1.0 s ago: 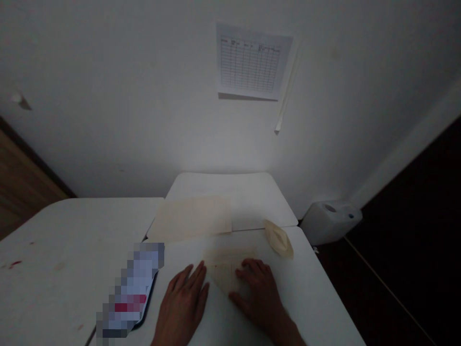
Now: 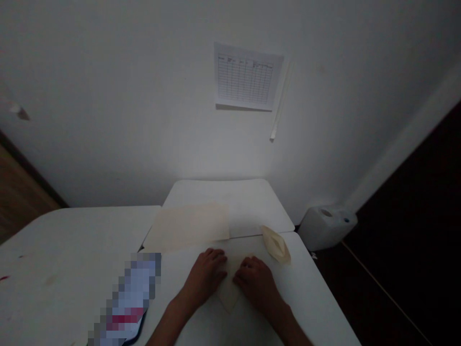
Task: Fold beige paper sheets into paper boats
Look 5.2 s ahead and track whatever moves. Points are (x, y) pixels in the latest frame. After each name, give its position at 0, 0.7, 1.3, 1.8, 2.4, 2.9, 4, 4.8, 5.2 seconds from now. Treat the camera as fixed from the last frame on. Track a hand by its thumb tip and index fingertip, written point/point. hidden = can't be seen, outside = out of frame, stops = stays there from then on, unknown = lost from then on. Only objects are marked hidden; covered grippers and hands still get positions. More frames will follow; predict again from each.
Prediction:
left hand: (221, 272)/(228, 261) (221, 271)/(226, 257) (221, 272)/(227, 256) (220, 273)/(226, 260) (222, 272)/(227, 256) (220, 273)/(226, 274) (208, 282)/(221, 275) (207, 299)/(224, 280) (218, 303)/(228, 277)
right hand: (237, 278)/(236, 280) (234, 277)/(232, 254) (234, 277)/(232, 252) (234, 280)/(232, 256) (233, 277)/(232, 256) (238, 275)/(234, 274) (240, 284)/(229, 274) (232, 279)/(226, 276) (232, 281)/(225, 274)

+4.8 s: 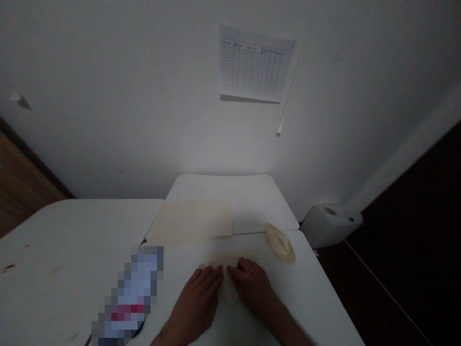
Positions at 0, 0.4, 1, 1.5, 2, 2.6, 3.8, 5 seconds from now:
left hand: (209, 295)/(226, 277) (219, 300)/(230, 274) (205, 298)/(212, 273) (210, 300)/(215, 276) (223, 300)/(226, 274) (224, 300)/(227, 273) (216, 313)/(215, 279) (211, 270)/(218, 249)
right hand: (234, 276)/(227, 273) (234, 278)/(227, 270) (235, 278)/(227, 270) (236, 278)/(227, 271) (239, 278)/(231, 268) (260, 276)/(254, 265) (251, 300)/(246, 272) (242, 274)/(237, 250)

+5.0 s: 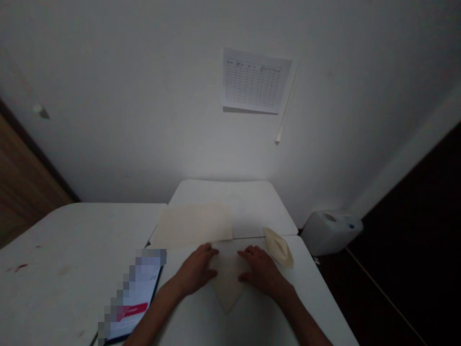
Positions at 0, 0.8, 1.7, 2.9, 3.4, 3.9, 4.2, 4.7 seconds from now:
partly folded beige paper: (228, 274) (230, 272) (233, 283) (231, 285) (235, 276) stops
left hand: (212, 273)/(218, 253) (215, 265)/(218, 264) (208, 302)/(229, 282) (211, 309)/(212, 292) (224, 288)/(224, 295) (226, 279)/(225, 282) (227, 277)/(227, 280) (227, 277)/(227, 279)
right hand: (241, 278)/(237, 254) (247, 265)/(243, 263) (251, 296)/(238, 288) (256, 296)/(250, 292) (253, 284)/(252, 288) (253, 276)/(252, 272) (254, 276)/(255, 263) (251, 304)/(242, 294)

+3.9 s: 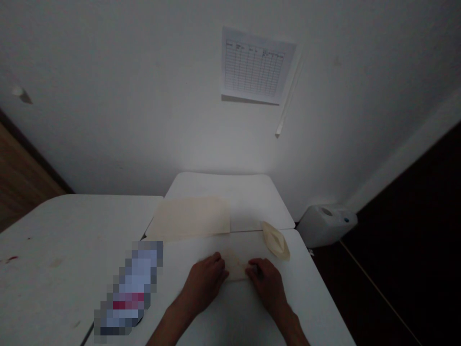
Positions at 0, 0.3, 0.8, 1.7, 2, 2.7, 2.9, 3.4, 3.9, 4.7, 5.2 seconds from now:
left hand: (223, 272)/(222, 274) (224, 269)/(224, 272) (224, 269)/(224, 271) (225, 268)/(223, 272) (225, 268)/(223, 272) (222, 269)/(222, 272) (218, 270)/(217, 273) (216, 269)/(216, 275) (212, 307)/(228, 287) (215, 303)/(222, 283) (195, 305)/(197, 285)
right hand: (250, 269)/(249, 264) (251, 268)/(252, 256) (247, 296)/(238, 286) (258, 298)/(249, 286) (259, 298)/(250, 285) (245, 293)/(238, 281) (245, 290)/(238, 281) (234, 276)/(235, 280) stops

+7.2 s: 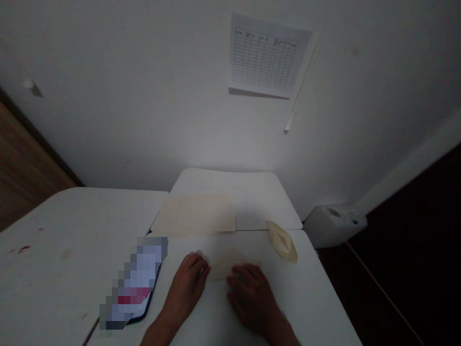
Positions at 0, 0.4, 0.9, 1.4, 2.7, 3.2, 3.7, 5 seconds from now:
left hand: (209, 267)/(210, 272) (209, 265)/(211, 270) (208, 263)/(211, 265) (211, 285)/(215, 271) (211, 266)/(213, 271) (211, 266)/(213, 271) (213, 290)/(224, 276) (221, 305)/(226, 277)
right hand: (232, 295)/(227, 282) (232, 297)/(225, 280) (230, 299)/(224, 279) (230, 298)/(224, 279) (225, 265)/(225, 266) (233, 287)/(227, 283) (233, 288)/(227, 285) (241, 295)/(232, 278)

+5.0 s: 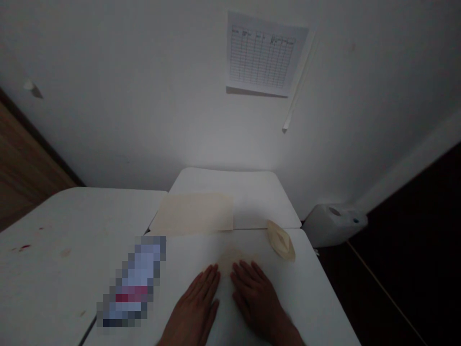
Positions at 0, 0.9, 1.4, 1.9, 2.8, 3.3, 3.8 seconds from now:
partly folded beige paper: (227, 263) (229, 263) (231, 263) (228, 264) (229, 265) (228, 265) (230, 273)
left hand: (219, 302)/(224, 275) (219, 302)/(224, 275) (212, 304)/(215, 276) (210, 286)/(210, 263) (211, 273)/(214, 268) (210, 276)/(214, 274) (205, 283)/(217, 277)
right hand: (238, 293)/(230, 276) (242, 289)/(237, 267) (250, 288)/(253, 261) (249, 274)/(246, 256) (248, 261)/(245, 261) (248, 264)/(245, 269) (253, 279)/(243, 279)

